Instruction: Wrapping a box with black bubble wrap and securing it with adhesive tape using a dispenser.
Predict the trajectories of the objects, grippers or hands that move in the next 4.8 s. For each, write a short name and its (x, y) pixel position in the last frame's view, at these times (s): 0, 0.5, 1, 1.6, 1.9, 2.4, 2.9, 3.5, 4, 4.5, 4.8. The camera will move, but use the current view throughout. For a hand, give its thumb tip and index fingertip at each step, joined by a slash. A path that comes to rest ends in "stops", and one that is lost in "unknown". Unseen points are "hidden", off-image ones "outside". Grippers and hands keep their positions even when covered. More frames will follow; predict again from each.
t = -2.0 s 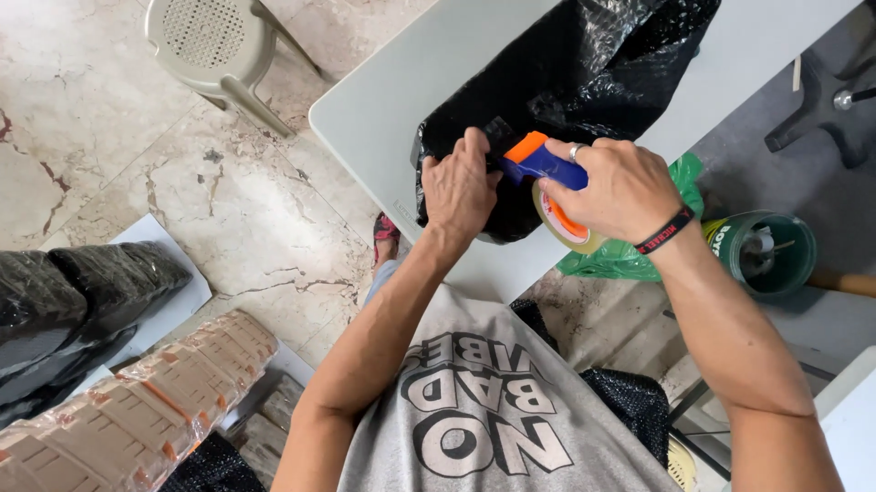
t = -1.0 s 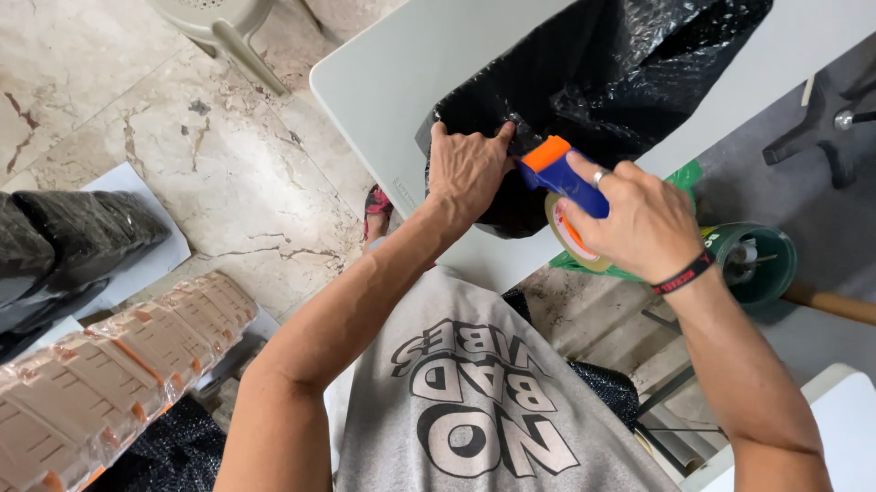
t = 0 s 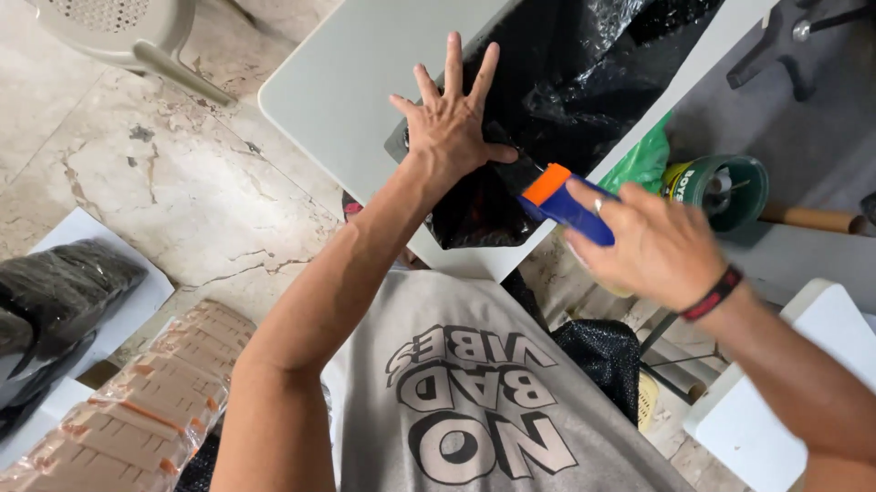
box wrapped in black bubble wrap: (554, 102) (548, 96) (574, 102) (614, 71) (614, 71) (614, 71) (584, 101) (562, 100) (560, 96) (554, 99) (550, 102)
blue and orange tape dispenser with tape roll: (572, 216) (751, 222) (749, 228) (677, 146) (681, 151) (685, 176) (703, 77) (705, 22) (676, 74) (679, 74) (673, 68)
left hand: (515, 166)/(493, 49) (520, 170)/(528, 61) (581, 98)/(589, 53) (659, 79)/(647, 90) (649, 117)/(630, 108) (620, 97)/(628, 102) (603, 11)/outside (612, 72)/outside (592, 55)/outside (603, 62)/outside (606, 61)/outside
right hand: (567, 236)/(576, 180) (702, 199)/(732, 209) (723, 246)/(743, 188) (633, 186)/(682, 140) (643, 187)/(667, 143) (634, 216)/(684, 164) (653, 131)/(686, 67) (672, 60)/(694, 11) (651, 120)/(666, 65) (649, 126)/(667, 69) (648, 77)/(673, 75)

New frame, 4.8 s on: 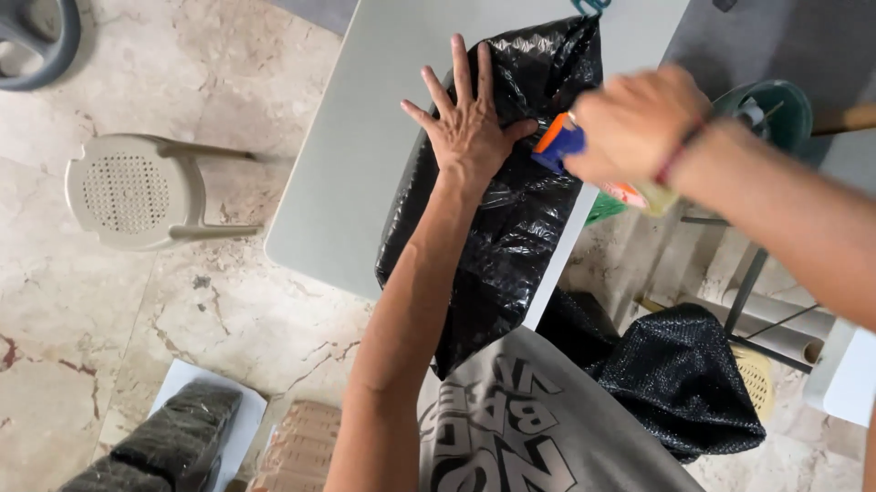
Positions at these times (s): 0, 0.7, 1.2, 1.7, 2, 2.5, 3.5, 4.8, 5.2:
box wrapped in black bubble wrap: (495, 191) (522, 199) (529, 191) (506, 206) (530, 201) (540, 176) (539, 184) (521, 191) (468, 188)
blue and orange tape dispenser with tape roll: (582, 150) (676, 152) (597, 181) (597, 181) (597, 181) (597, 181) (597, 181) (710, 167) (586, 76)
left hand: (538, 126)/(481, 45) (555, 168)/(561, 102) (409, 248)/(470, 185) (418, 332)/(462, 284) (438, 320)/(482, 311) (486, 262)/(477, 249) (537, 134)/(560, 133) (504, 242)/(535, 161) (492, 239)/(519, 164)
right hand: (569, 153)/(597, 132) (697, 125)/(697, 126) (607, 172)/(624, 167) (463, 368)/(503, 297) (484, 363)/(484, 320) (503, 266)/(515, 288) (510, 231)/(536, 169) (698, 178)/(720, 164) (582, 51)/(631, 45)

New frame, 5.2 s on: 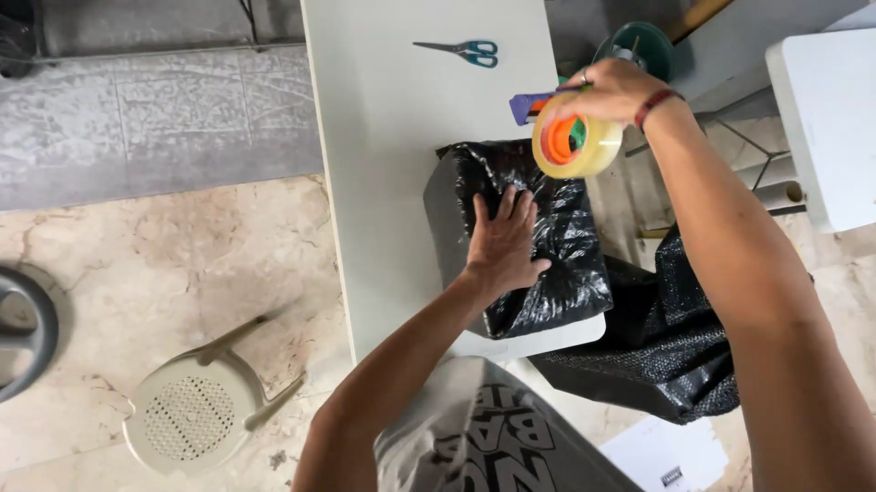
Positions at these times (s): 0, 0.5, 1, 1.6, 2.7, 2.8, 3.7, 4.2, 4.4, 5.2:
box wrapped in black bubble wrap: (523, 239) (515, 236) (525, 230) (530, 233) (545, 229) (539, 237) stops
blue and orange tape dispenser with tape roll: (568, 130) (529, 145) (582, 252) (614, 372) (594, 409) (580, 437) (689, 455) (707, 294) (688, 246) (711, 355)
left hand: (551, 263)/(533, 201) (547, 263)/(532, 201) (542, 253)/(536, 207) (552, 250)/(536, 197) (588, 321)/(566, 241) (579, 335)/(565, 245) (669, 400)/(643, 374) (606, 139)/(607, 142) (577, 121)/(580, 120) (609, 194)/(615, 175)
right hand: (546, 114)/(565, 90) (504, 135)/(540, 127) (556, 222)/(572, 208) (595, 367)/(602, 328) (552, 381)/(565, 365) (552, 410)/(558, 393) (636, 450)/(669, 413) (661, 320)/(688, 281) (651, 260)/(665, 229) (671, 360)/(675, 330)

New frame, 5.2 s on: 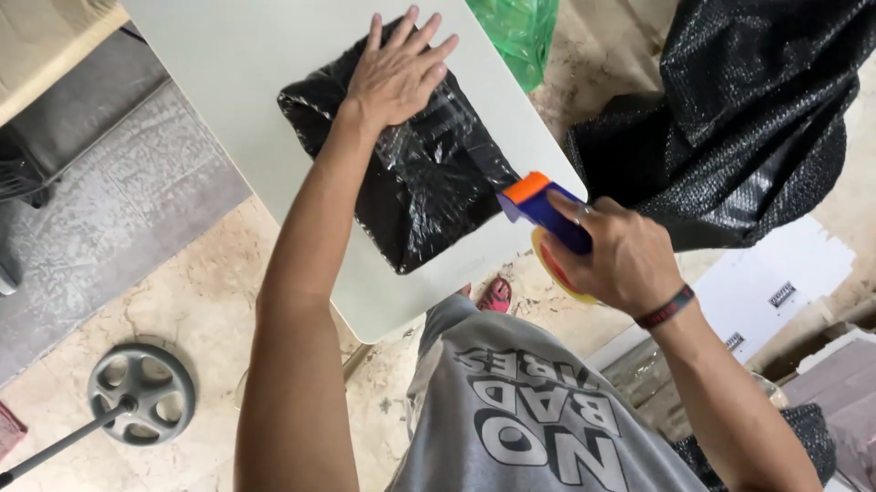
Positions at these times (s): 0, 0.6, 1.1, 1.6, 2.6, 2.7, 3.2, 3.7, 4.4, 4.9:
box wrapped in black bubble wrap: (404, 150) (396, 126) (405, 151) (408, 161) (367, 136) (367, 136) (408, 151) (401, 158) (408, 174) (406, 194)
blue and orange tape dispenser with tape roll: (550, 225) (578, 273) (611, 329) (587, 316) (449, 180) (448, 162) (445, 155) (467, 212) (563, 313) (570, 370)
left hand: (445, 68)/(455, 37) (524, 195)/(541, 168) (565, 259)/(563, 251) (477, 109)/(435, 52) (411, 116)/(420, 108) (376, 60)/(382, 54) (350, 36)/outside (436, 82)/(425, 25) (496, 237)/(498, 164) (524, 283)/(499, 205)
right hand: (542, 239)/(548, 200) (530, 252)/(540, 237) (604, 347)/(628, 298) (585, 338)/(606, 289) (453, 224)/(459, 162) (450, 211)/(458, 148) (432, 184)/(454, 139) (461, 234)/(473, 193) (533, 301)/(542, 281) (569, 376)/(582, 335)

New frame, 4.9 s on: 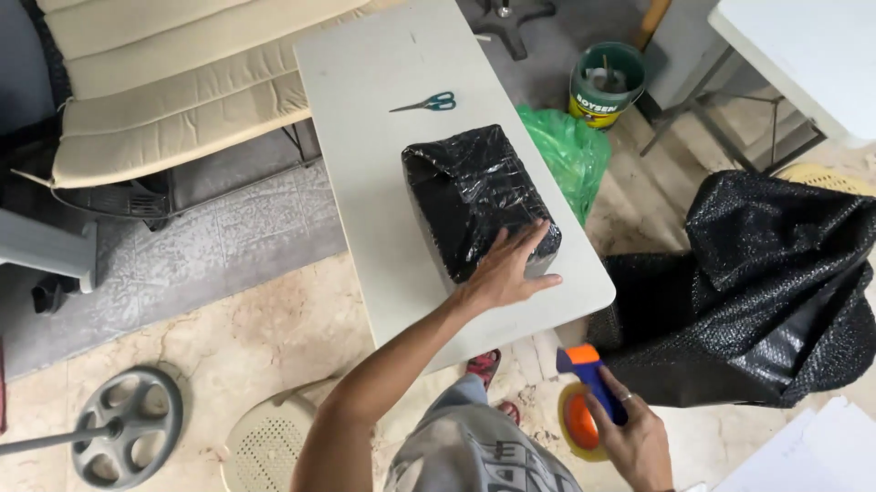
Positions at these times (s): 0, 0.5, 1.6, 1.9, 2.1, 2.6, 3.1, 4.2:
box wrapped in black bubble wrap: (480, 202) (466, 190) (458, 171) (467, 184) (470, 190) (473, 198) (474, 201) (444, 185)
blue and orange tape dispenser with tape roll: (589, 399) (519, 317) (454, 189) (456, 194) (461, 206) (501, 316) (516, 388) (438, 268)
left hand: (557, 282)/(546, 223) (502, 276)/(509, 284) (458, 108)/(449, 76) (477, 150)/(474, 121) (477, 152)/(474, 123) (479, 156)/(474, 126) (492, 283)/(507, 224) (401, 176)/(407, 176)
right hand: (586, 400)/(603, 370) (512, 348)/(525, 300) (443, 200)/(463, 180) (447, 199)/(464, 182) (453, 217)/(469, 197) (486, 330)/(511, 302) (502, 353)/(510, 362) (426, 290)/(440, 249)

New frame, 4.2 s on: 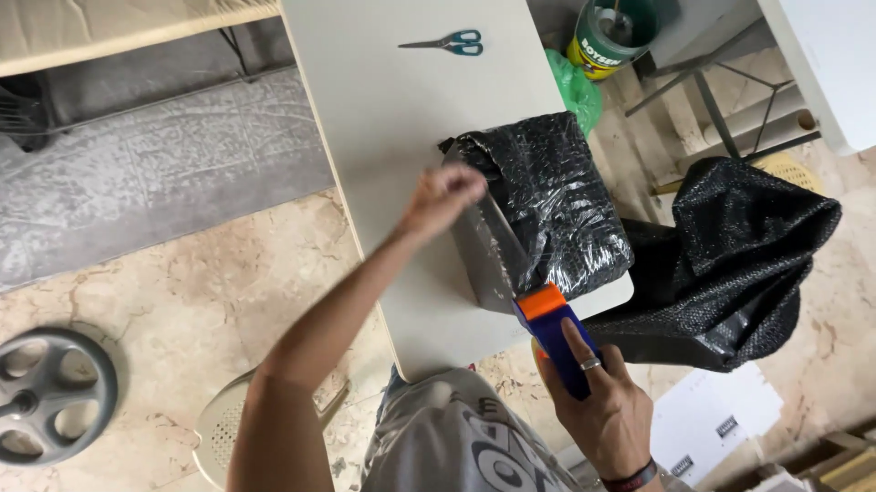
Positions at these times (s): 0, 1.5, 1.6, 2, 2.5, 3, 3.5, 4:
box wrapped in black bubble wrap: (541, 212) hidden hidden (539, 217) (566, 208) (571, 214) (562, 211) (571, 201)
blue and orange tape dispenser with tape roll: (558, 339) (582, 394) (579, 389) (574, 422) (627, 412) (669, 404) (661, 345) (680, 262)
right hand: (539, 362)/(563, 317) (570, 423)/(592, 380) (568, 417)/(589, 375) (552, 392)/(559, 394) (601, 465)/(616, 468) (669, 388)/(672, 392) (668, 335)/(673, 322) (688, 257)/(691, 240)

